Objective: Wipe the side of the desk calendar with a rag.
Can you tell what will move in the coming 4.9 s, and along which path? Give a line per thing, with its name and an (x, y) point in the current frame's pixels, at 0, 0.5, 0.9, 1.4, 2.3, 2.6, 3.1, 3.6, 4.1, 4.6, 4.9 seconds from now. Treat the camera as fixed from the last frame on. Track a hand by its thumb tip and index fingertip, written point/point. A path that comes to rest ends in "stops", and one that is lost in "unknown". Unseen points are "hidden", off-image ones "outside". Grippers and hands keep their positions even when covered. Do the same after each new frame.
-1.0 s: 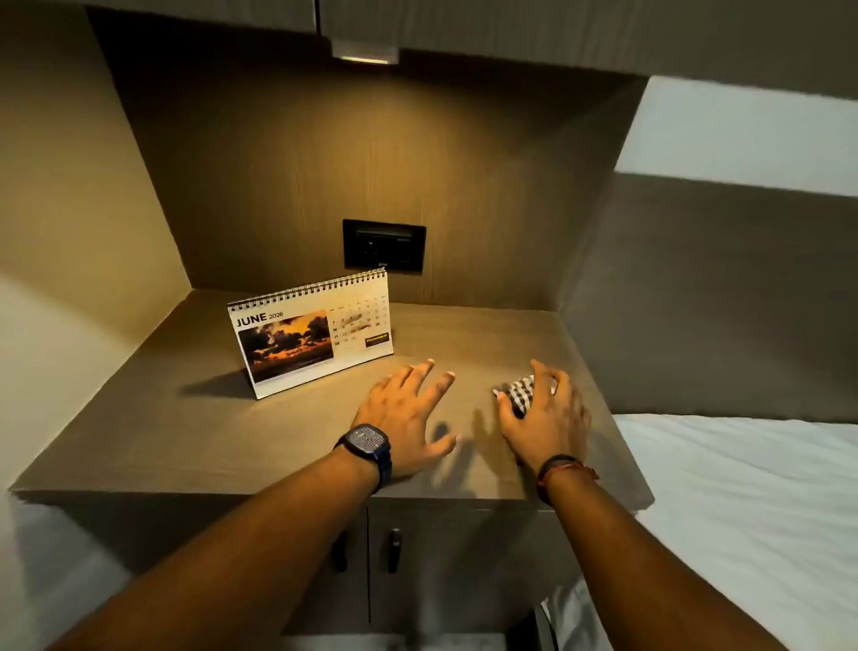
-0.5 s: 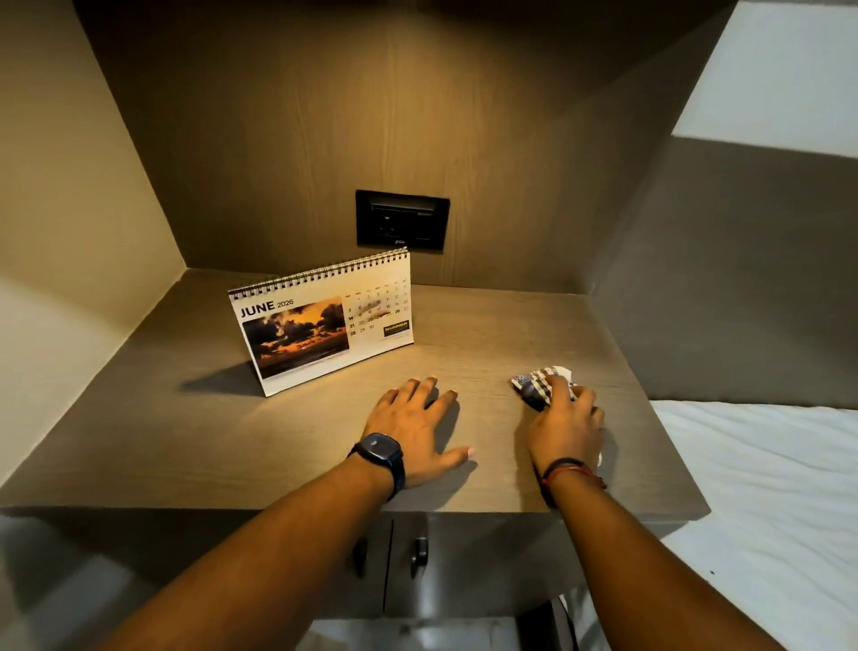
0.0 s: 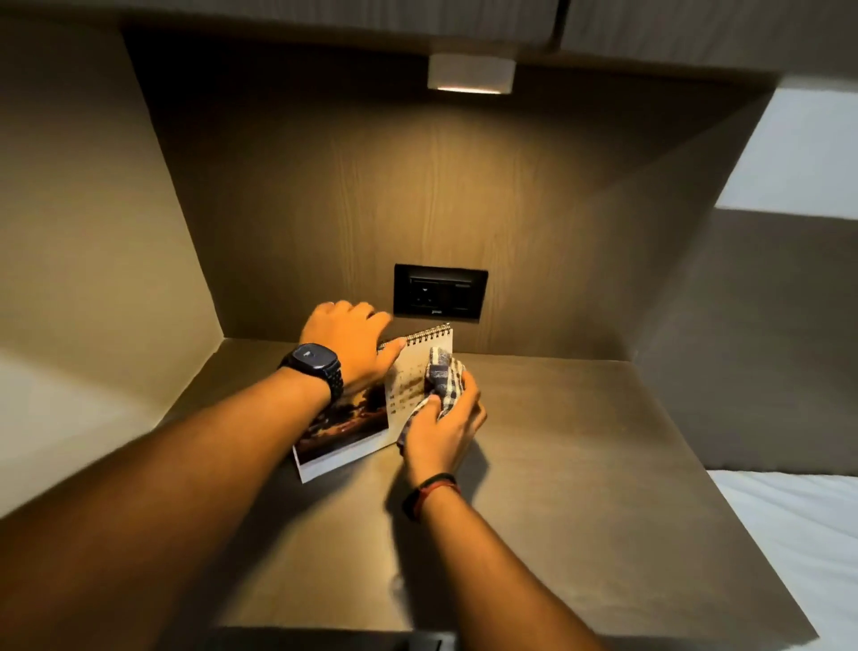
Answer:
checkered rag: (434, 391) (407, 406) (391, 415) (376, 426) (389, 422) (379, 435) (388, 422) (399, 416) (384, 443) (615, 483) (617, 495)
left hand: (403, 338)/(386, 319) (395, 343)/(378, 351) (394, 343)/(384, 340) (394, 345)/(389, 331) (395, 349)/(397, 314) (394, 350)/(398, 316) (394, 354)/(395, 318) (392, 353)/(396, 317) (399, 363)/(395, 312) (543, 492)/(531, 414) (564, 549)/(536, 473)
right hand: (437, 401)/(461, 369) (410, 425)/(431, 384) (392, 439)/(410, 393) (382, 445)/(397, 396) (397, 438)/(415, 395) (391, 447)/(407, 399) (397, 433)/(414, 388) (409, 425)/(431, 388) (402, 452)/(393, 403) (622, 499)/(611, 453) (584, 504)/(599, 457)

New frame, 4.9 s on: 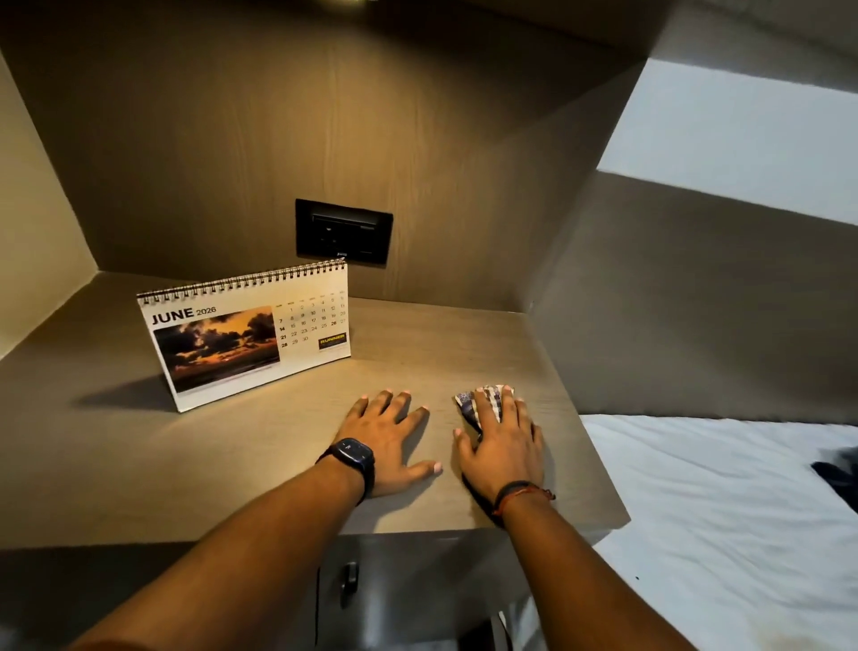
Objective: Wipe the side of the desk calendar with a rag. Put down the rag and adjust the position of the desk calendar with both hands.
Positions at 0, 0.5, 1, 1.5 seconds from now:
spiral-bound desk calendar: (255, 334) (255, 334) (257, 326) (256, 317)
left hand: (439, 465)/(425, 404) (343, 372)/(291, 323) (226, 313)/(135, 308) (210, 273)/(167, 283)
right hand: (461, 427)/(480, 388) (386, 351)/(426, 315) (301, 270)/(335, 275) (295, 295)/(353, 293)

